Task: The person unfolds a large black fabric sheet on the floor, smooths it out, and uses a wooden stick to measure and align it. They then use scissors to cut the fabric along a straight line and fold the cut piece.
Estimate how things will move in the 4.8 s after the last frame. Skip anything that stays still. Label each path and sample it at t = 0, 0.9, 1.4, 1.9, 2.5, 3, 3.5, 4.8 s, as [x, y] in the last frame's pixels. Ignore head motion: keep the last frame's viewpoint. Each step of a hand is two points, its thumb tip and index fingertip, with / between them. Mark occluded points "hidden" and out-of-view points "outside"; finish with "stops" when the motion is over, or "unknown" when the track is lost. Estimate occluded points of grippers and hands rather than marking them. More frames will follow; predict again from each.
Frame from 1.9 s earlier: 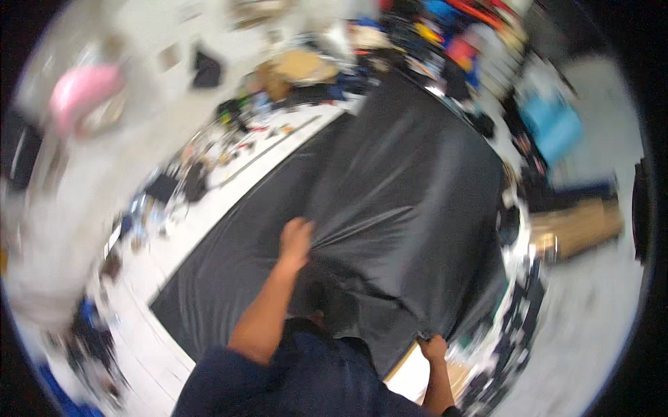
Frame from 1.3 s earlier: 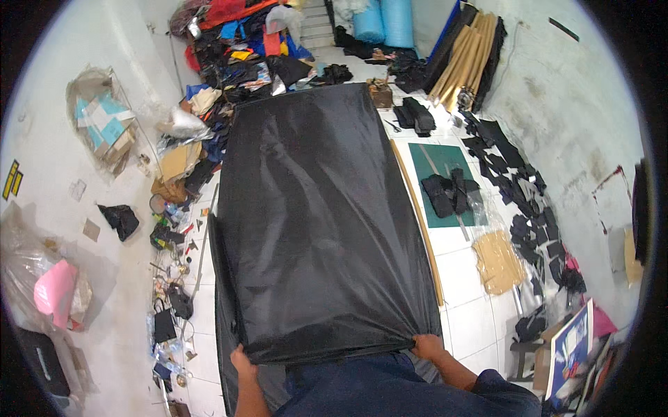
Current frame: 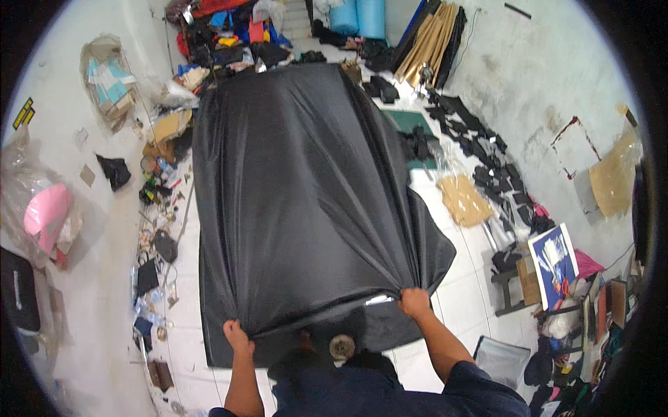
large black fabric sheet: [308, 198] [294, 260] [308, 264] [297, 292] [288, 296] [274, 305] [280, 301] [292, 267]
left hand: [237, 322]/[234, 321] [263, 377]/[252, 373] [275, 407]/[269, 403] [269, 349]/[259, 343] [244, 339]/[234, 336] [220, 352]/[207, 353] [228, 346]/[219, 345] [264, 350]/[255, 342]
right hand: [400, 302]/[405, 298] [429, 351]/[431, 344] [402, 331]/[402, 323] [414, 312]/[415, 302] [444, 317]/[449, 309] [427, 318]/[427, 311] [426, 322]/[426, 317] [431, 325]/[433, 319]

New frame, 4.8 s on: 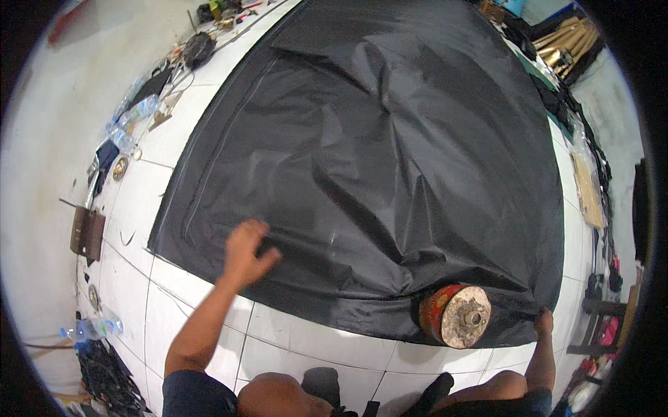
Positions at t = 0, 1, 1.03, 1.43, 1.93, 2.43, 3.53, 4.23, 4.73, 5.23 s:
large black fabric sheet: [371, 141] [503, 151] [502, 146] [551, 175] [445, 119] [465, 141] [432, 164] [449, 162] [497, 185] [505, 191]
red concrete-filled can weight: [456, 315] [456, 315] [456, 315] [456, 315] [456, 315] [456, 315] [444, 331] [401, 388] stops
left hand: [268, 250]/[257, 227] [290, 209]/[287, 207] [285, 198]/[280, 195] [193, 120]/[190, 110] [241, 259]/[240, 251] [267, 270]/[267, 249] [305, 260]/[302, 269] [279, 260]/[274, 269] [302, 268]/[285, 243] [290, 271]/[273, 246]
right hand: [537, 316]/[540, 309] [539, 279]/[543, 275] [545, 275]/[548, 272] [599, 253]/[603, 247] [521, 240]/[527, 214] [505, 249]/[509, 240] [446, 354]/[456, 341] [491, 322]/[491, 316] [541, 295]/[532, 295] [556, 298]/[552, 294]

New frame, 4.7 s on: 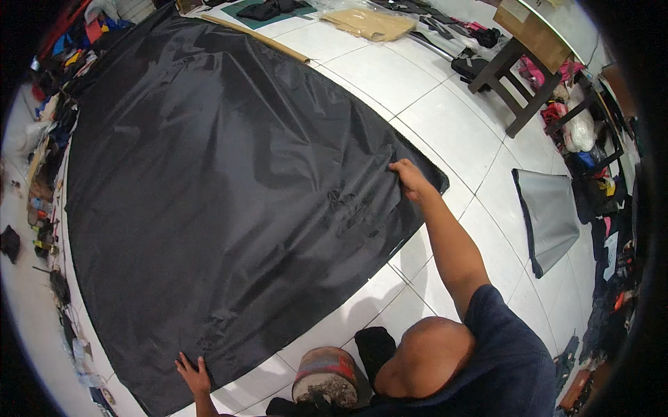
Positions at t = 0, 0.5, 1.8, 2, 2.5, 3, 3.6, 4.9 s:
large black fabric sheet: [214, 172] [220, 169] [238, 196] [241, 195] [241, 188] [240, 178] [232, 230] [159, 306]
left hand: [199, 358]/[179, 354] [198, 366]/[179, 361] [211, 375]/[189, 369] [213, 376]/[190, 370] [215, 376]/[192, 371] [211, 373]/[188, 368] [217, 367]/[188, 360] unknown
right hand: [391, 161]/[389, 167] [411, 143]/[407, 143] [437, 175]/[445, 175] [439, 176]/[447, 176] [443, 177]/[450, 177] [393, 176]/[400, 158] [405, 166]/[414, 150] [323, 383]/[319, 370]

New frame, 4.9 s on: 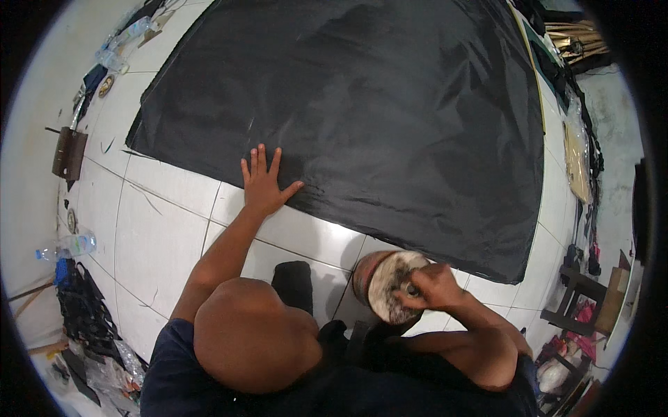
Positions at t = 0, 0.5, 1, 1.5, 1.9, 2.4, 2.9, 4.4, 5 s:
large black fabric sheet: [360, 89] [360, 89] [311, 57] [275, 34] [298, 29] [358, 47] stops
red concrete-filled can weight: [390, 285] [391, 198] stops
right hand: [399, 294]/[414, 282] [399, 199]/[416, 189] [502, 211]/[509, 199] [509, 246]/[515, 233] [511, 249]/[515, 252] [482, 256]/[481, 244] [524, 391]/[510, 395] [622, 229]/[618, 235] [607, 82]/[607, 86]

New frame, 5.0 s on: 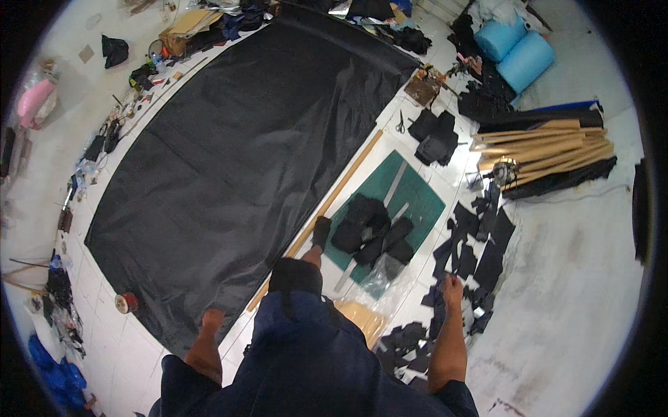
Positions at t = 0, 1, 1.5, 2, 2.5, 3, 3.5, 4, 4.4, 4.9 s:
large black fabric sheet: [245, 167] [245, 167] [245, 167] [294, 140] [290, 141] [284, 133] [291, 142] [290, 145] [288, 145] [283, 151]
left hand: [224, 314]/[223, 311] [382, 139]/[375, 145] [442, 146]/[442, 148] [331, 201]/[326, 210] [322, 197]/[321, 201] [370, 124]/[361, 129] [408, 112]/[399, 113] [406, 109]/[400, 109] [396, 109]/[390, 110] [326, 177]/[325, 178]
right hand: [445, 277]/[444, 283] [435, 119]/[432, 119] [432, 106]/[435, 110] [387, 111]/[392, 116] [382, 106]/[386, 106] [353, 86]/[357, 87] [359, 107]/[364, 106] stops

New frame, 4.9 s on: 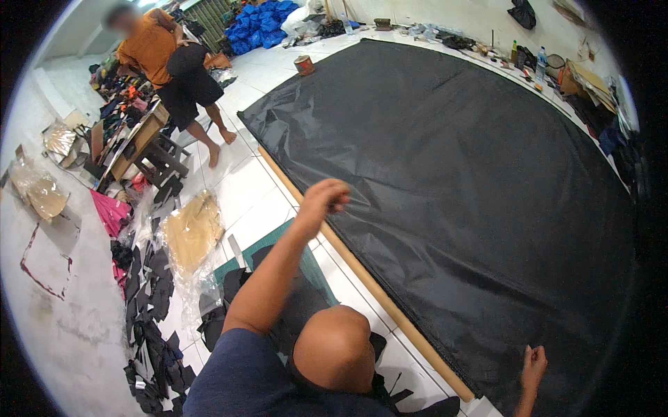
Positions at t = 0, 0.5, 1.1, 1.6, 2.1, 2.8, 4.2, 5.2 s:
large black fabric sheet: [454, 188] [448, 179] [435, 171] [439, 166] [427, 162] [424, 163] [499, 214] [562, 304]
left hand: [341, 184]/[345, 189] [198, 151]/[201, 161] [150, 136]/[137, 147] [156, 151]/[158, 149] [149, 173]/[150, 173] [143, 181]/[149, 184] [351, 276]/[355, 271] [490, 285]/[488, 283]
right hand: [532, 349]/[534, 359] [549, 335]/[552, 344] [544, 339]/[552, 337] [544, 344]/[552, 344] [543, 341]/[549, 342] [544, 346]/[548, 346] [566, 281]/[574, 283] outside

